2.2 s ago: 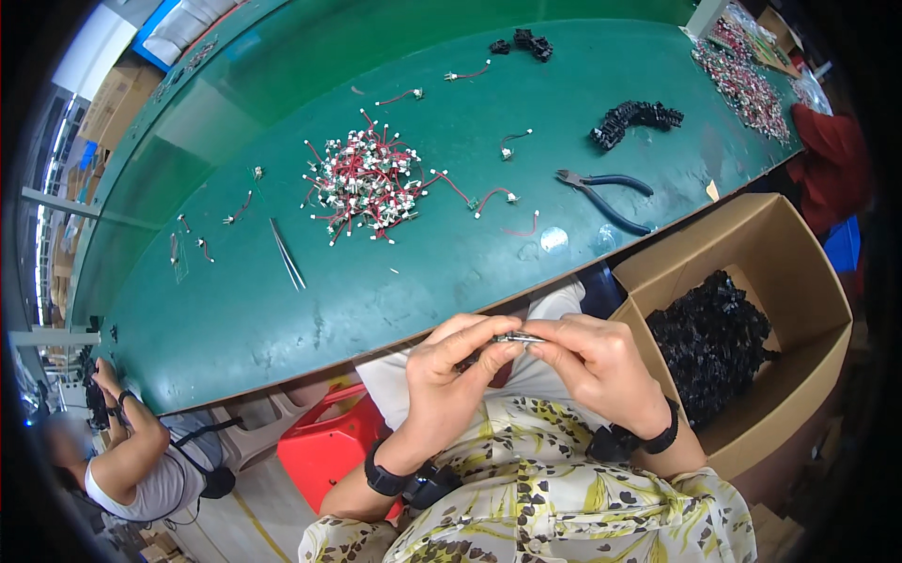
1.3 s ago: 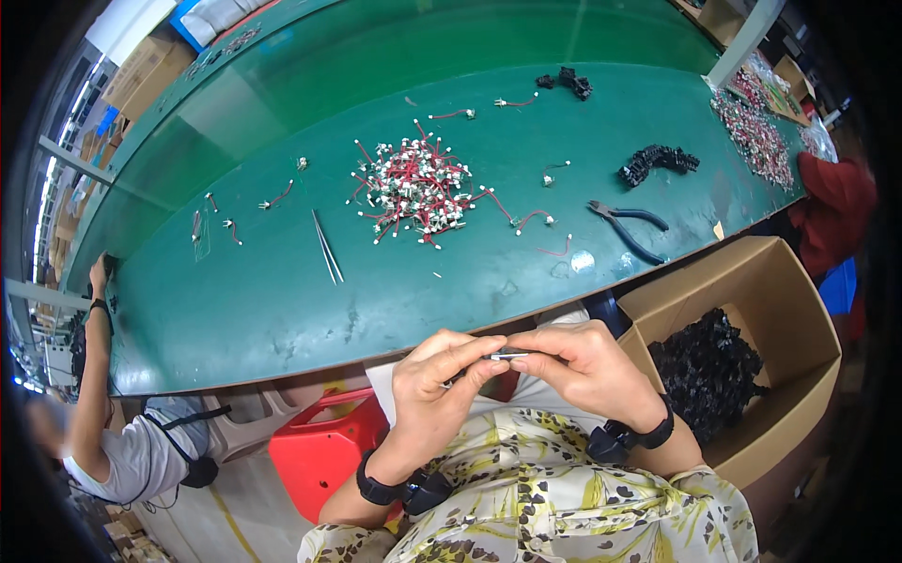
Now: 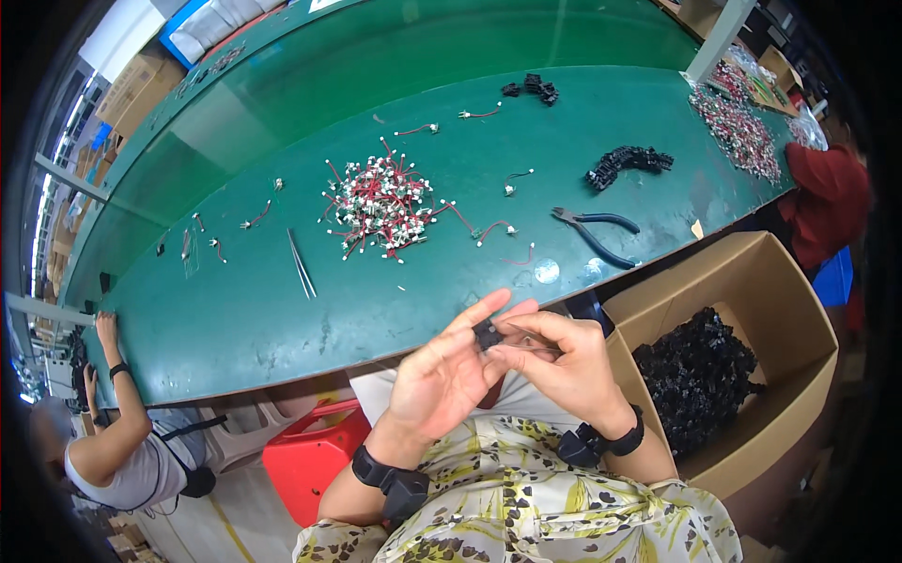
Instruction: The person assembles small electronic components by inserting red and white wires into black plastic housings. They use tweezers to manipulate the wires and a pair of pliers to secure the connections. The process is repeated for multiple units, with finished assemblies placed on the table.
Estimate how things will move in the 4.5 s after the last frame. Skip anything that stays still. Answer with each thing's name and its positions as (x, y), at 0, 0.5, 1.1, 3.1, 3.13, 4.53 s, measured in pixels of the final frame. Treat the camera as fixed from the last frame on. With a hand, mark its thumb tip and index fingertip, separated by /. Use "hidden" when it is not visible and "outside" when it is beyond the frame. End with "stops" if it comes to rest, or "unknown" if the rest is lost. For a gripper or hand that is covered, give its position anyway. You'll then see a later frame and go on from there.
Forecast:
metal tweezers: (536, 342) (533, 325) (534, 258) (537, 396) (537, 395) (551, 363)
black plastic housing: (488, 334) (481, 331) (472, 318) (496, 347) stops
red wire with white connector: (495, 227) (495, 227) (495, 227) (517, 354) (518, 353) (525, 374)
left hand: (472, 329)/(505, 293) (479, 351)/(480, 307) (460, 324)/(465, 293) (489, 367)/(508, 327) (491, 366)/(508, 327) (498, 357)/(510, 334)
right hand: (502, 356)/(503, 318) (504, 346)/(500, 315) (537, 269)/(528, 248) (544, 374)/(530, 352) (544, 374)/(531, 351) (536, 367)/(524, 336)

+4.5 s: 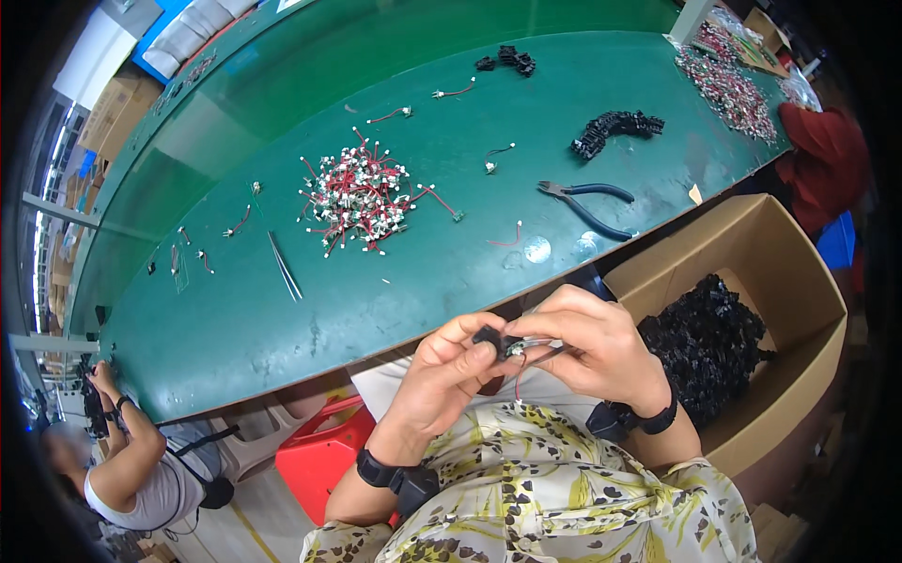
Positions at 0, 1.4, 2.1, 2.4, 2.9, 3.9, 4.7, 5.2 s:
metal tweezers: (547, 349) (518, 343) (513, 329) (508, 324) (533, 336) (527, 330) (501, 321) (503, 333)
black plastic housing: (490, 342) (492, 328) (486, 311) (483, 307) (490, 324) (481, 329) (177, 333) (129, 328)
red wire with white connector: (519, 363) (498, 346) (494, 339) (493, 334) hidden hidden hidden hidden
left hand: (490, 346)/(502, 321) (498, 351)/(501, 321) (492, 334)/(496, 307) (488, 331)/(491, 303) (501, 350)/(500, 317) (494, 347)/(487, 323) (182, 339)/(168, 335) (414, 315)/(446, 271)
right hand: (531, 354)/(515, 323) (546, 354)/(530, 333) (524, 337)/(517, 327) (523, 336)/(514, 323) (527, 346)/(525, 328) (519, 340)/(517, 324) (494, 332)/(495, 313) (476, 344)/(473, 300)

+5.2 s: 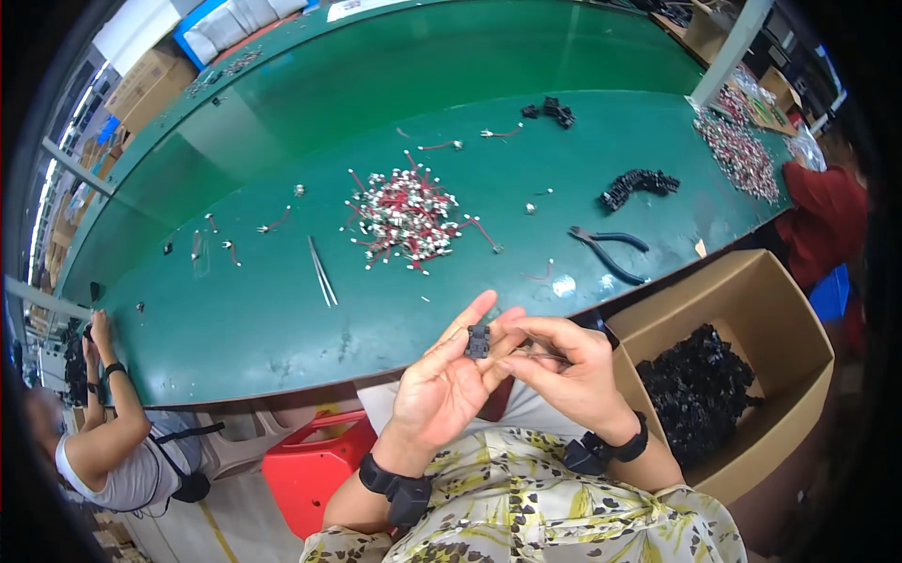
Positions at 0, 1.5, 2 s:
metal tweezers: (536, 355) (563, 227) (585, 345)
black plastic housing: (478, 341) (496, 322) (515, 331)
dark wire with white connector: (534, 200) (530, 229) (538, 339)
left hand: (458, 332)/(487, 296) (482, 333)/(499, 299) (522, 350)/(513, 308)
right hand: (510, 363)/(512, 323) (538, 248)/(535, 240) (546, 352)/(548, 330)

